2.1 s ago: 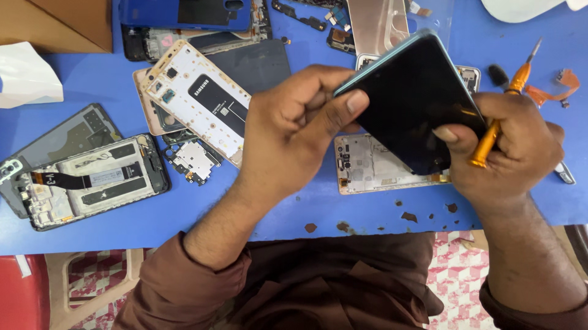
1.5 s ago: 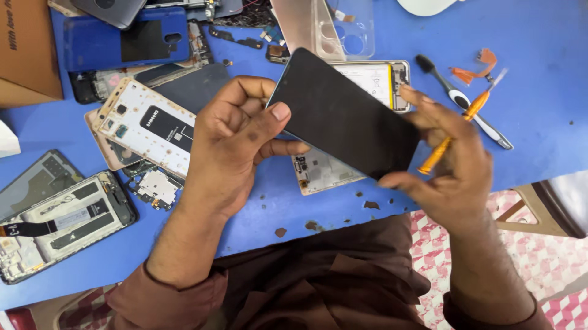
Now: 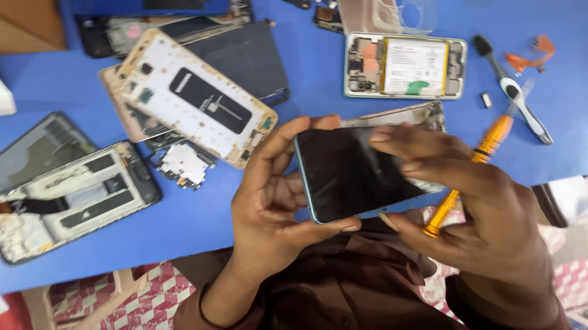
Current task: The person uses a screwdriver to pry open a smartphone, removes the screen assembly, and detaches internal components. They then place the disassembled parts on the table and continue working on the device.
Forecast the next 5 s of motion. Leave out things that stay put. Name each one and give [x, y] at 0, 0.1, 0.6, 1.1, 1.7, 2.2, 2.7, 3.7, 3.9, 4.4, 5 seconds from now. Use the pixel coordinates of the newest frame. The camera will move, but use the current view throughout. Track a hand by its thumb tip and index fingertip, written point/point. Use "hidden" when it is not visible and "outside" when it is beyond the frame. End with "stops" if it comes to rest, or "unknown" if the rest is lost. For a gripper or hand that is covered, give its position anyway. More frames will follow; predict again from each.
light blue smartphone body: [358, 172] [358, 169] [361, 162] [363, 159] [359, 160] [368, 162] [390, 177] [417, 168] [427, 166] [422, 164] [398, 159]
phone screen panel with silver back: [358, 172] [358, 169] [361, 162] [363, 159] [359, 160] [368, 162] [390, 181] hidden hidden hidden hidden
orange precision screwdriver: [478, 160] [455, 155] [449, 152] [447, 150] [442, 153] [478, 143] [498, 143] [530, 168] [544, 182] [558, 175] [553, 189]
left hand: [353, 222]/[300, 120] [354, 218]/[302, 119] [353, 210]/[302, 117] [358, 211]/[306, 122] [358, 209]/[306, 122] [364, 213]/[319, 126] [352, 224]/[330, 144] [364, 195]/[367, 185] [368, 203]/[372, 187] [368, 191]/[373, 185] [352, 176]/[337, 121]
right hand: [384, 222]/[416, 166] [374, 215]/[402, 169] [370, 213]/[394, 167] [366, 214]/[394, 166] [354, 219]/[384, 171] [380, 207]/[407, 165] [392, 196]/[440, 138] [425, 152]/[448, 155] [424, 167]/[464, 171] [443, 182]/[467, 173] [423, 183]/[446, 177]

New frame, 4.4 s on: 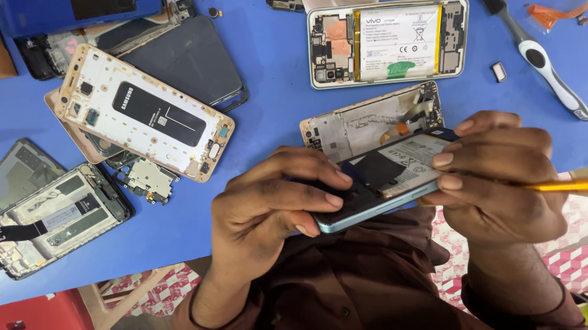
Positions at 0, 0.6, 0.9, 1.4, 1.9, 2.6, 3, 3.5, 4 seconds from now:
light blue smartphone body: [388, 179] [357, 176] [349, 176] [363, 215] [360, 235] [364, 207] [416, 169] [465, 124] [444, 124]
phone screen panel with silver back: hidden hidden hidden hidden hidden [314, 190] [307, 201] [377, 167] [365, 135]
orange precision screwdriver: [556, 187] [544, 209] [513, 221] [504, 213] [496, 202] [482, 163] hidden hidden hidden
left hand: [312, 223]/[326, 209] [289, 210]/[286, 137] [305, 229]/[267, 132] [328, 269]/[287, 169] [338, 293]/[315, 193] [290, 201]/[281, 145] [296, 232]/[285, 152] [422, 247]/[316, 122] [412, 209]/[319, 100]
right hand: [420, 192]/[448, 180] [394, 196]/[419, 190] [379, 206]/[403, 203] [347, 271]/[381, 187] [341, 264]/[362, 195] [356, 248]/[367, 157] [395, 239]/[411, 110] [475, 233]/[445, 71] [465, 210]/[427, 79]

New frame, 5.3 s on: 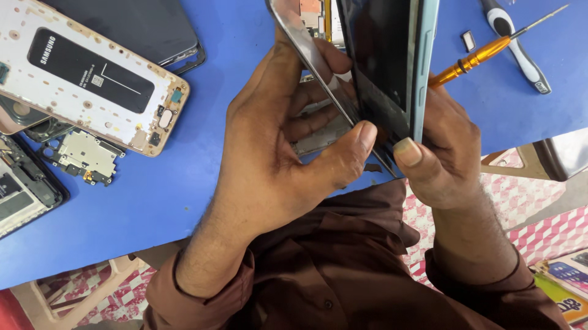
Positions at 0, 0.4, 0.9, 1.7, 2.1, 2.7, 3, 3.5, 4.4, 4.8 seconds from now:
light blue smartphone body: [390, 64] [388, 65] [396, 54] [476, 14] [439, 35] [414, 35] [417, 32] [425, 29] stops
phone screen panel with silver back: [322, 73] [316, 73] [332, 68] [389, 27] [375, 13] [353, 7] [354, 8] [354, 13] [345, 12] [338, 16]
orange precision screwdriver: [482, 57] [485, 59] [474, 64] [520, 62] [502, 69] [493, 61] [492, 59] [495, 57] [504, 45] [509, 47]
left hand: [367, 133]/[332, 61] [356, 130]/[344, 65] [362, 127]/[362, 59] [434, 144]/outside [401, 110]/outside [386, 103]/[383, 11] [385, 101]/[389, 19] [382, 101]/[388, 27] [369, 100]/[388, 16] [356, 106]/[395, 20]
right hand: [404, 149]/[384, 95] [396, 155]/[379, 95] [396, 151]/[384, 94] [416, 143]/[422, 84] [406, 133]/[405, 98] [415, 120]/[402, 78] [415, 116]/[401, 79] [434, 111]/[404, 79] [430, 112]/[410, 64] [440, 110]/[411, 59]

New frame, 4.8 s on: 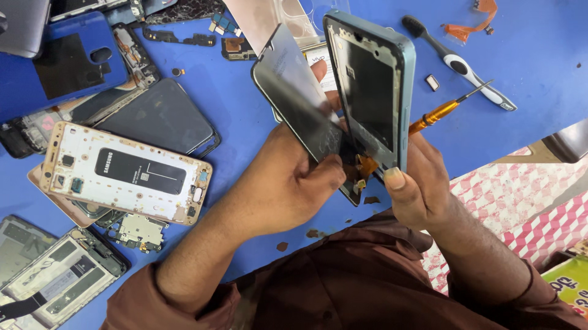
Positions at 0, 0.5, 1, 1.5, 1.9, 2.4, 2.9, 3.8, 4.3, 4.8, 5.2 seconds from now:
light blue smartphone body: [370, 99] [373, 98] [403, 98] [412, 85] [380, 113] [377, 120] [379, 101] stops
phone screen panel with silver back: [301, 105] [304, 103] [308, 101] [277, 85] [292, 105] [298, 116] [300, 127] [308, 115] stops
orange precision screwdriver: [438, 113] [437, 116] [467, 89] [483, 84] [485, 91] [456, 88] [407, 153] [457, 129] [475, 170] [481, 147] [561, 123]
left hand: [331, 168]/[348, 96] [334, 167]/[357, 122] [327, 152]/[343, 132] [294, 94]/[292, 68] [298, 78]/[269, 59] [303, 100]/[268, 55] [276, 85]/[259, 83] [391, 151]/[355, 116] [424, 167]/[409, 160] [437, 171]/[427, 156] [392, 128]/[370, 65]
right hand: [395, 171]/[368, 125] [397, 174]/[374, 132] [385, 159]/[426, 137] [433, 127]/[425, 148] [404, 139]/[409, 137] [409, 126]/[414, 117] [438, 108]/[436, 92] [503, 65]/[478, 86] [516, 94]/[517, 97] [549, 139]/[555, 109] [572, 117]/[559, 103]

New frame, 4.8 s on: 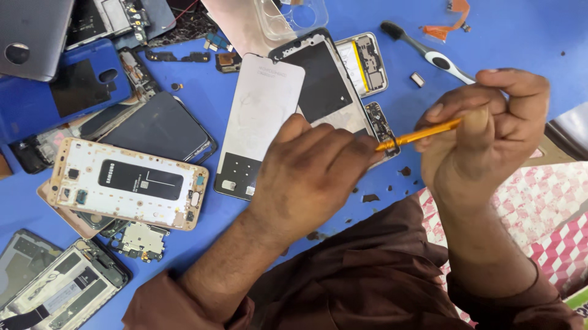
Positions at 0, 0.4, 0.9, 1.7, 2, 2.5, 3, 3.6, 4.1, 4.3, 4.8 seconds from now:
phone screen panel with silver back: [258, 126] [258, 126] [249, 118] [236, 129] [223, 119] stops
orange precision screwdriver: [418, 135] [483, 104] [430, 97] [423, 128] [407, 129] [433, 103] [415, 117] [447, 92] [432, 95] [421, 97] [426, 99]
left hand: [381, 162]/[369, 149] [335, 127]/[297, 72] [277, 111]/[211, 40] [250, 86]/[198, 53] [339, 190]/[324, 135] [341, 164]/[327, 154] [337, 156]/[331, 150] [336, 158]/[328, 150] [342, 187]/[336, 149] [342, 194]/[335, 147] [345, 158]/[321, 130]
right hand: [469, 118]/[477, 92] [487, 97]/[480, 87] [432, 84]/[472, 46] [421, 120]/[477, 84] [400, 128]/[453, 100] [434, 92]/[486, 69] [410, 105]/[458, 78] [455, 82]/[493, 46] [432, 85]/[473, 53] [420, 82]/[455, 52] [429, 84]/[467, 56]

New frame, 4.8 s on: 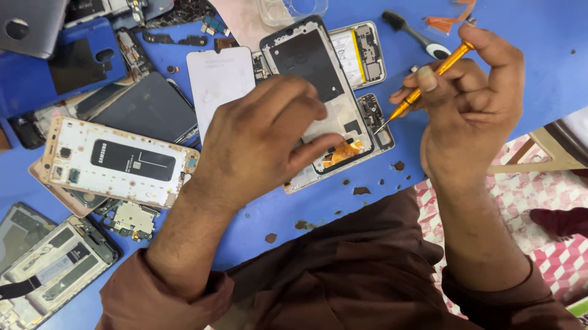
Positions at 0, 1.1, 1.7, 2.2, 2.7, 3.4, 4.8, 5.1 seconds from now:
light blue smartphone body: [318, 94] [307, 94] [305, 101] [309, 104] [313, 105] [338, 97] [266, 142] [273, 142]
orange precision screwdriver: [423, 88] [406, 123] [412, 105] [400, 91] [425, 78] [439, 81] [364, 88] [387, 72]
left hand: [339, 143]/[316, 114] [282, 92]/[248, 35] [285, 102]/[244, 29] [272, 93]/[251, 30] [248, 92]/[273, 47] [309, 62]/[331, 46] [255, 187]/[215, 87] [258, 195]/[228, 100]
right hand: [425, 72]/[464, 44] [411, 113]/[459, 82] [422, 98]/[469, 78] [415, 78]/[432, 56] [418, 74]/[465, 26] [444, 72]/[476, 30] [332, 151]/[336, 77] [361, 114]/[375, 57]

